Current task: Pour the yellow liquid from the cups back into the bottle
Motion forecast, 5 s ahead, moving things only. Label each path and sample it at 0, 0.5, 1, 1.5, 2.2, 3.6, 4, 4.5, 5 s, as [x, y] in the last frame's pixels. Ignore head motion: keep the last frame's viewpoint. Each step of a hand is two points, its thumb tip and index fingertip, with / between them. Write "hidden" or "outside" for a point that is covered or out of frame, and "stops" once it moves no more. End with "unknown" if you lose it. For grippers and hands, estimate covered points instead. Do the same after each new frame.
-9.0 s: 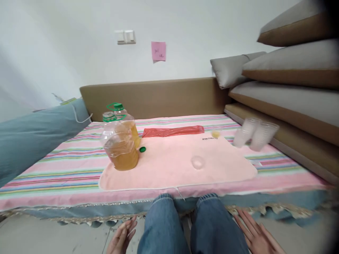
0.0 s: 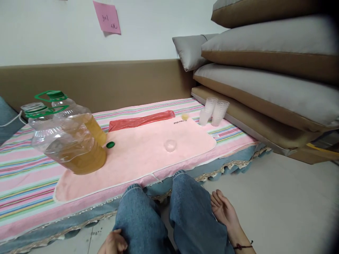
uncapped large plastic bottle with green handle: [70, 143] [70, 143] [64, 154] [62, 154] [159, 133] [218, 170] [218, 164] [214, 166] [212, 165]
right hand: [216, 193]/[223, 202] [144, 185]/[150, 186] [79, 159]/[84, 140] [61, 164]/[77, 135] [150, 142]/[164, 112] [216, 164]/[218, 136] [218, 162]/[219, 134] [212, 160]/[212, 135] [202, 157]/[203, 134]

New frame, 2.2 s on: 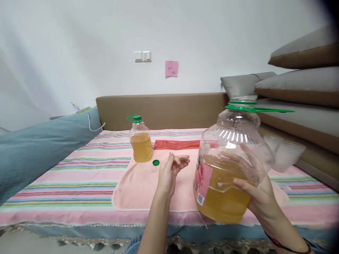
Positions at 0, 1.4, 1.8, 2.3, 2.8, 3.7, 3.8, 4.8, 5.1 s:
uncapped large plastic bottle with green handle: [231, 166] [338, 251] [333, 238] [320, 238] [314, 234] [320, 239] stops
left hand: [174, 152]/[179, 165] [301, 231]/[302, 212] [299, 226]/[307, 210] [286, 222]/[304, 213] [275, 218]/[285, 209] [271, 218]/[293, 220] [272, 217]/[293, 219] [269, 219]/[283, 220] [267, 217]/[286, 220]
right hand: [232, 175]/[240, 145] [335, 238]/[318, 191] [336, 236]/[316, 188] [319, 227]/[301, 186] [299, 215]/[283, 180] [296, 216]/[280, 181] [295, 215]/[280, 181] [290, 214]/[275, 181] [290, 213]/[276, 180]

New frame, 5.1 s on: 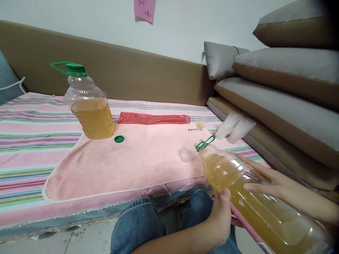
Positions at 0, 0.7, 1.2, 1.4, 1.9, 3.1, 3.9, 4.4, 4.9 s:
uncapped large plastic bottle with green handle: [253, 196] [252, 194] [252, 194] [252, 194] [251, 192] [250, 191] [249, 191] [249, 190] [241, 187]
left hand: [222, 186]/[231, 183] [222, 186]/[229, 182] [222, 186]/[231, 183] [222, 185]/[232, 184] [221, 183]/[229, 181] [220, 182]/[229, 180] [219, 183]/[228, 181] [220, 181]/[227, 179] [222, 177]/[217, 160]

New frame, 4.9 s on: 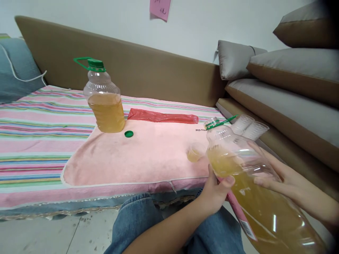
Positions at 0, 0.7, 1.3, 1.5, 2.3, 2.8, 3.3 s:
uncapped large plastic bottle with green handle: [253, 189] [160, 141] [86, 126] [86, 130] [89, 124] stops
left hand: [234, 176]/[228, 160] [144, 165]/[146, 128] [69, 139]/[84, 114] [67, 141]/[79, 116] [93, 149]/[88, 164] [192, 162]/[185, 143] [203, 153]/[189, 135]
right hand: [252, 175]/[247, 144] [157, 171]/[181, 118] [85, 143]/[116, 108] [82, 145]/[117, 112] [219, 131]/[225, 122] [215, 142]/[210, 144] [216, 141]/[211, 144]

